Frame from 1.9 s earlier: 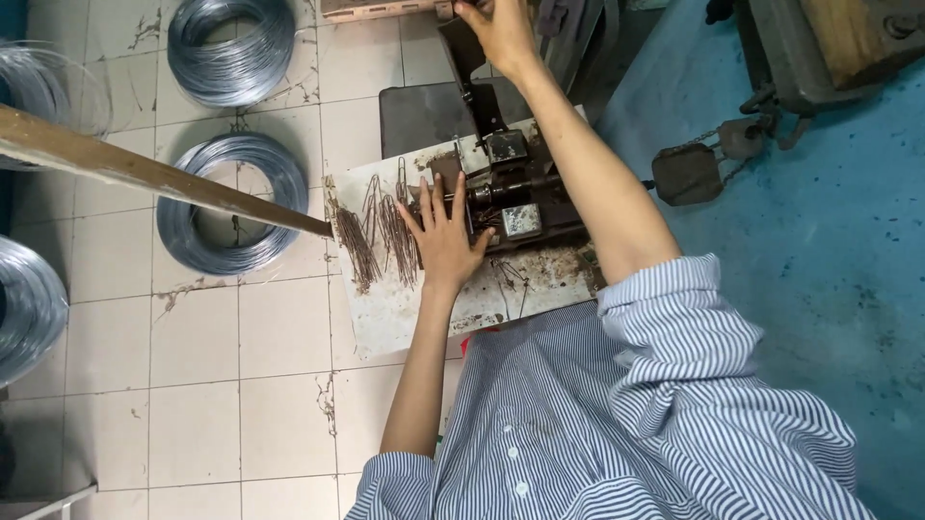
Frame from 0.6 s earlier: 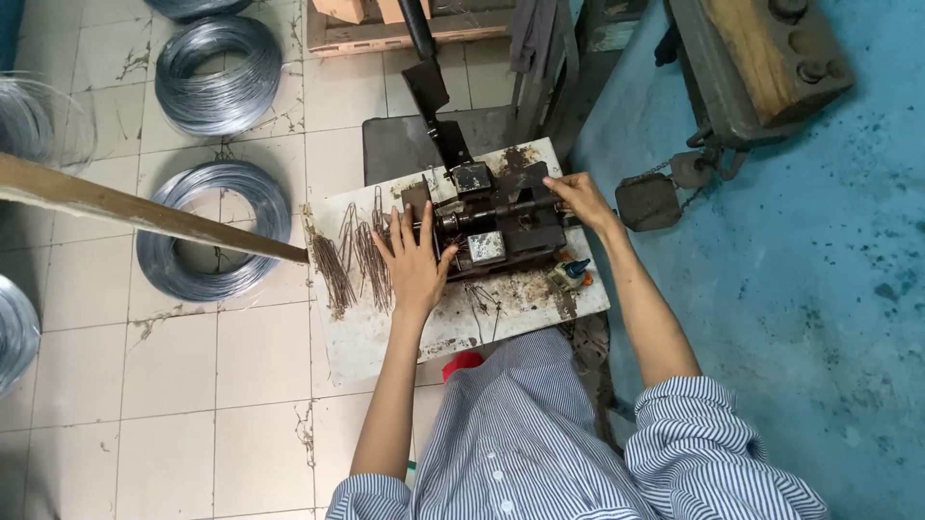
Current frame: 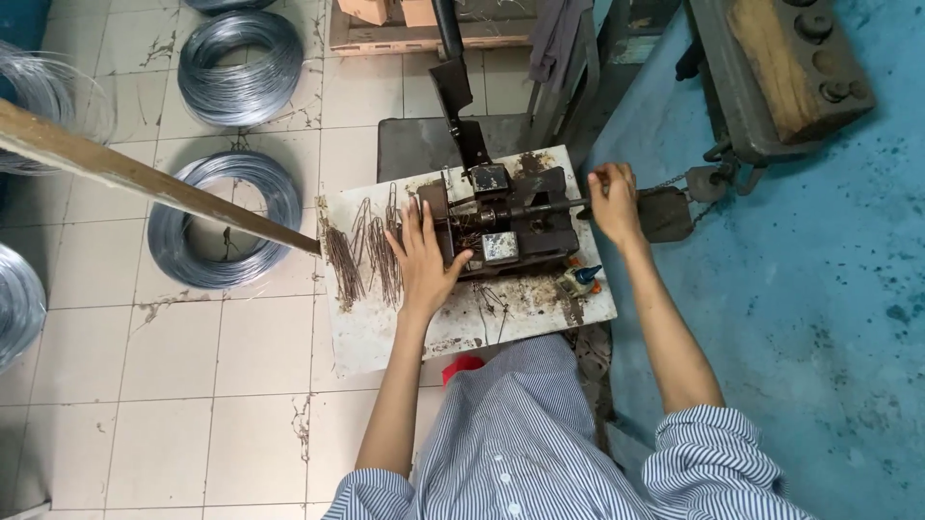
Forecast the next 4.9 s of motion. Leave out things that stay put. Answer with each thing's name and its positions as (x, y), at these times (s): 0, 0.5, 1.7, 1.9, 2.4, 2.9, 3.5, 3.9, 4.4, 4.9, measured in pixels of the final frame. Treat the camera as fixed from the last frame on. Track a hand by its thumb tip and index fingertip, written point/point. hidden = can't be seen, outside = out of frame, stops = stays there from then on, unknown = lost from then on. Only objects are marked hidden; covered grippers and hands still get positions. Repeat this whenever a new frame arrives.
thin looped wire piece: hidden hidden hidden hidden (374, 279) (390, 249) (457, 231) (460, 211) (460, 212) (454, 215)
left hand: (474, 248)/(429, 202) (404, 276)/(381, 257) (387, 288)/(385, 289) (386, 283)/(384, 283) (375, 272)/(372, 269) (381, 264)/(379, 261) (452, 257)/(452, 251) (422, 256)/(426, 250) (414, 246)/(420, 241) (405, 243)/(410, 237)
right hand: (590, 174)/(591, 173) (499, 216)/(493, 217) (425, 304)/(416, 282) (425, 306)/(415, 284) (420, 307)/(413, 290) (396, 256)/(397, 229) (469, 221)/(461, 217) (492, 214)/(492, 212) stops

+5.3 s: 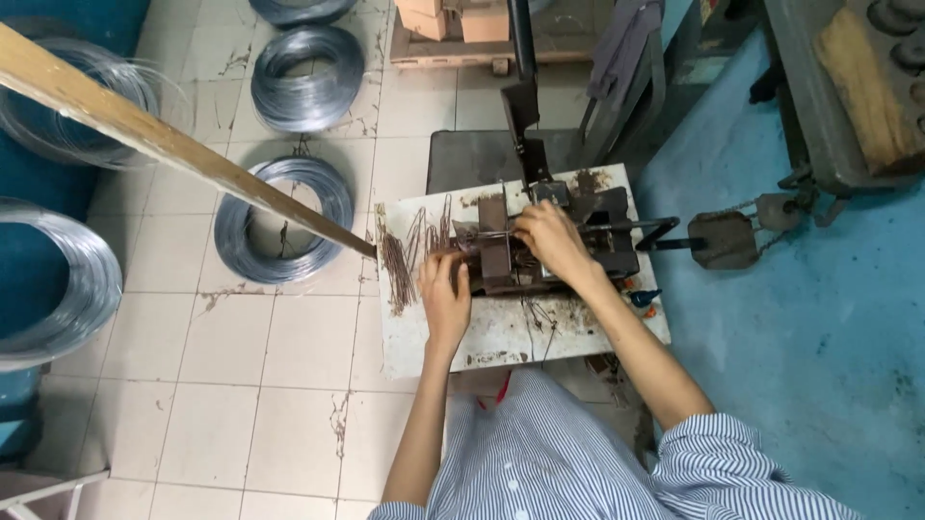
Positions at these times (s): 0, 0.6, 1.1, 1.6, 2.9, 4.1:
thin looped wire piece: (491, 234) (527, 234) (518, 230) (518, 230) (518, 230) hidden
left hand: (461, 265)/(464, 255) (489, 261)/(497, 225) (491, 267)/(499, 227) (497, 258)/(500, 226) (522, 269)/(500, 225) (519, 271)/(501, 224)
right hand: (516, 233)/(515, 228) (558, 239)/(558, 231) (530, 282)/(530, 272) (520, 303)/(518, 280) (554, 297)/(549, 275) (645, 215)/(649, 222)

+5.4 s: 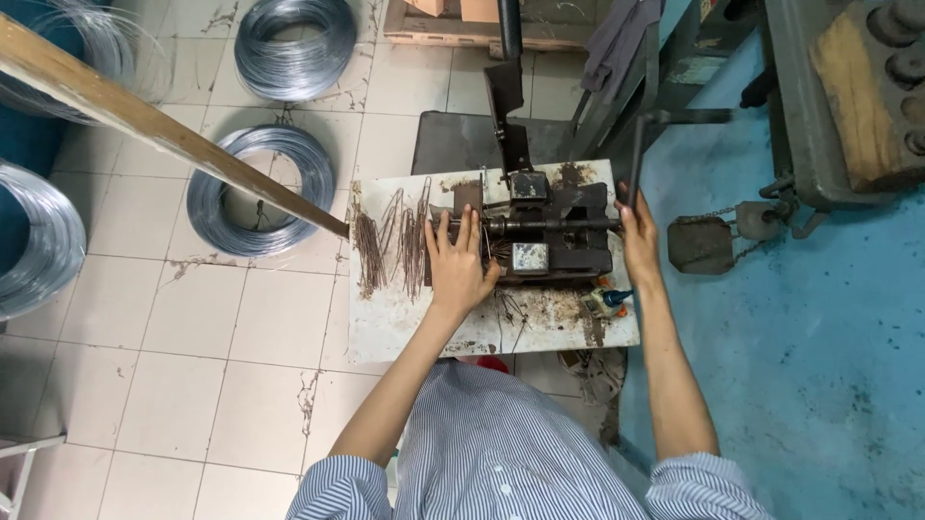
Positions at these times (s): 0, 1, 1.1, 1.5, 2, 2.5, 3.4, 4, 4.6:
black clamp lever with handle: (506, 84) (506, 84) (506, 84) (506, 84) (509, 77) (545, 195) (537, 254) stops
black crank handle: (637, 162) (632, 225) (637, 222) (622, 236) (617, 244) (611, 246) (627, 218) (618, 247) (617, 243)
thin straight wire: (487, 248) (489, 254) (494, 249) (496, 286) stops
left hand: (491, 264)/(475, 213) (491, 263)/(475, 213) (493, 261)/(477, 213) (496, 206)/(478, 176) (505, 110)/(486, 81) (609, 170)/(596, 128) (602, 367)/(591, 333) (597, 342)/(593, 312) (599, 335)/(594, 313)
right hand: (625, 206)/(632, 181) (622, 207)/(621, 224) (621, 208)/(622, 228) (591, 207)/(597, 200) (564, 215)/(568, 208) (597, 221)/(586, 216) (640, 215)/(631, 200) (623, 278)/(622, 260) (619, 316)/(629, 271)

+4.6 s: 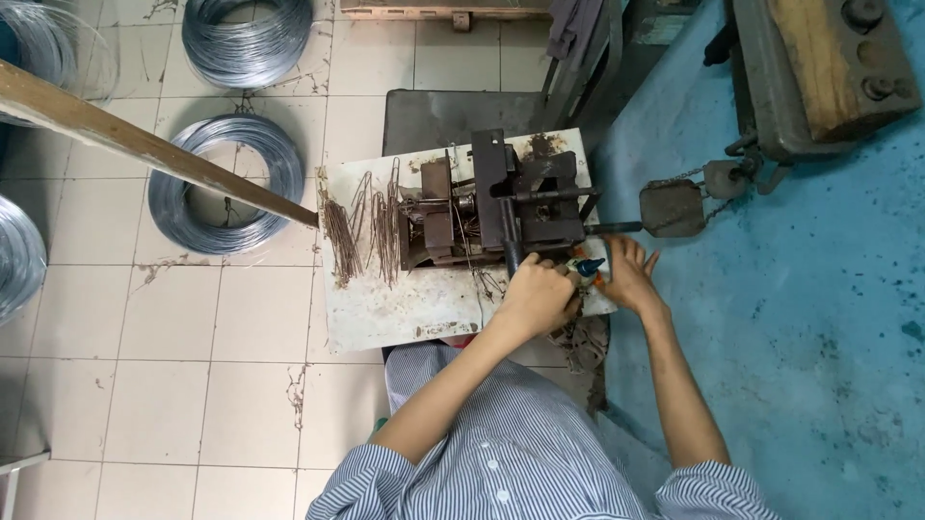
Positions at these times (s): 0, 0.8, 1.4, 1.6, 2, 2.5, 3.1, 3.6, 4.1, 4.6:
black crank handle: (588, 211) (587, 207) (591, 224) (598, 237) (624, 172) (594, 138) (588, 230) (616, 201) (603, 129) (594, 202)
left hand: (576, 304)/(570, 283) (573, 295)/(569, 283) (576, 296)/(568, 285) (575, 297)/(570, 283) (580, 297)/(575, 277) (574, 293)/(574, 279) (571, 292)/(566, 280) (574, 298)/(555, 296) (572, 296)/(569, 283) (570, 288)/(566, 279)
right hand: (597, 285)/(604, 239) (556, 285)/(559, 274) (589, 266)/(595, 249) (621, 299)/(620, 276) (674, 180)/(667, 151) (616, 127)/(606, 81) (607, 278)/(597, 259) (683, 244)/(665, 221) (628, 104)/(636, 61) (591, 232)/(588, 204)

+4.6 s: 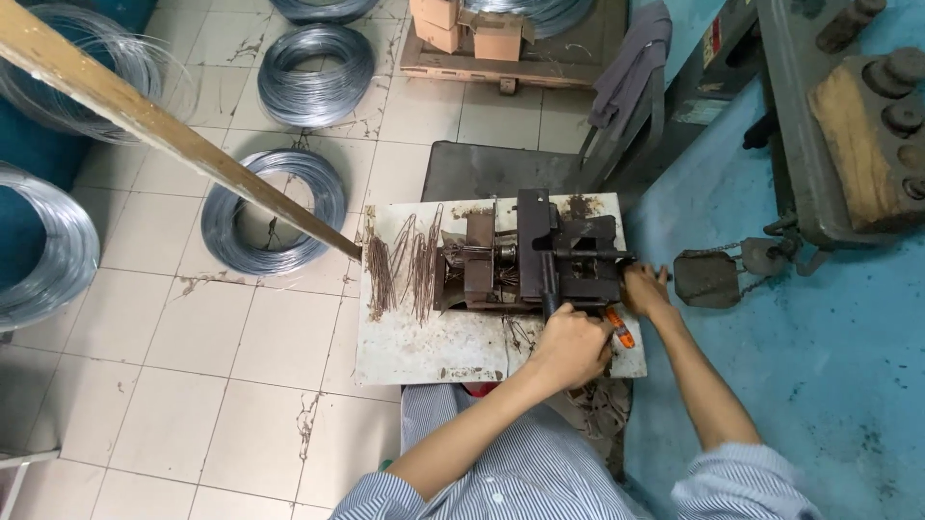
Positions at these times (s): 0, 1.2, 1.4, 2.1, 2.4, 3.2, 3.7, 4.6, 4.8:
black crank handle: (629, 264) (643, 201) (629, 212) (627, 293) (645, 300) (655, 203) (629, 256) (668, 268) (670, 227)
left hand: (603, 348)/(599, 338) (608, 361)/(595, 349) (607, 357)/(596, 344) (597, 356)/(589, 345) (595, 342)/(591, 350) (610, 350)/(605, 337) (607, 347)/(612, 330) (620, 363)/(619, 326) (618, 366)/(622, 331)
right hand: (621, 293)/(619, 265) (660, 173)/(671, 140) (644, 189)/(645, 162) (638, 339)/(634, 331) (686, 363)/(679, 339) (666, 183)/(708, 134) (629, 253)/(629, 226) (722, 269)/(746, 279) (730, 192)/(749, 197)

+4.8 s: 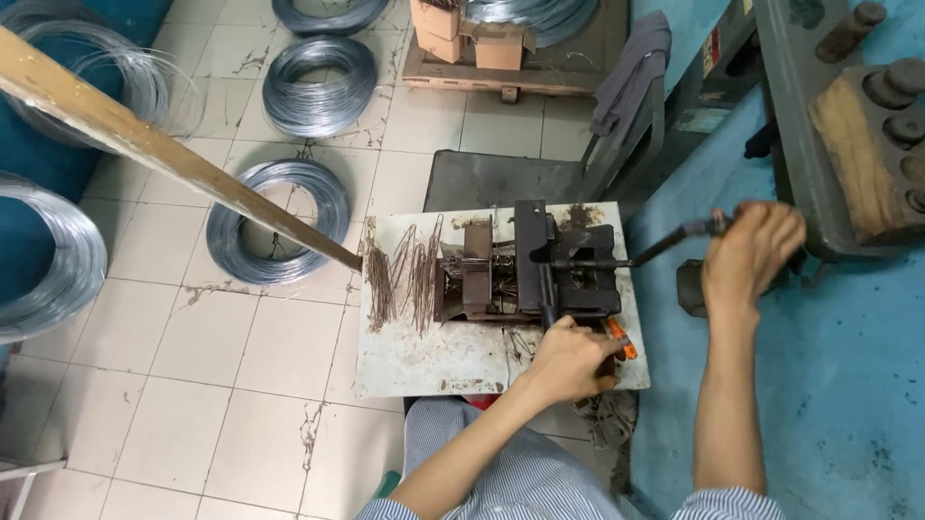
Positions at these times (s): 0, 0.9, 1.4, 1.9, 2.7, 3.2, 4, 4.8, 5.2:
black clamp lever with handle: (546, 283) (547, 282) (547, 280) (549, 283) (547, 283) (547, 284) (546, 284) (548, 293) (544, 178)
black crank handle: (661, 246) (626, 248) (625, 280) (628, 294) (634, 313) (643, 315) (628, 303) (624, 294) (624, 294)
left hand: (616, 384)/(619, 347) (612, 364)/(607, 348) (613, 358)/(605, 341) (610, 354)/(605, 340) (606, 356)/(606, 341) (601, 349)/(599, 346) (608, 350)/(606, 337) (503, 277)/(488, 253) (504, 280)/(486, 252)
right hand: (726, 206)/(745, 211) (628, 240)/(636, 221) (632, 302)/(629, 298) (638, 335)/(642, 332) (660, 354)/(665, 361) (686, 340)/(694, 360) (630, 343)/(636, 322) (554, 356)/(552, 353) (528, 157)/(541, 147)

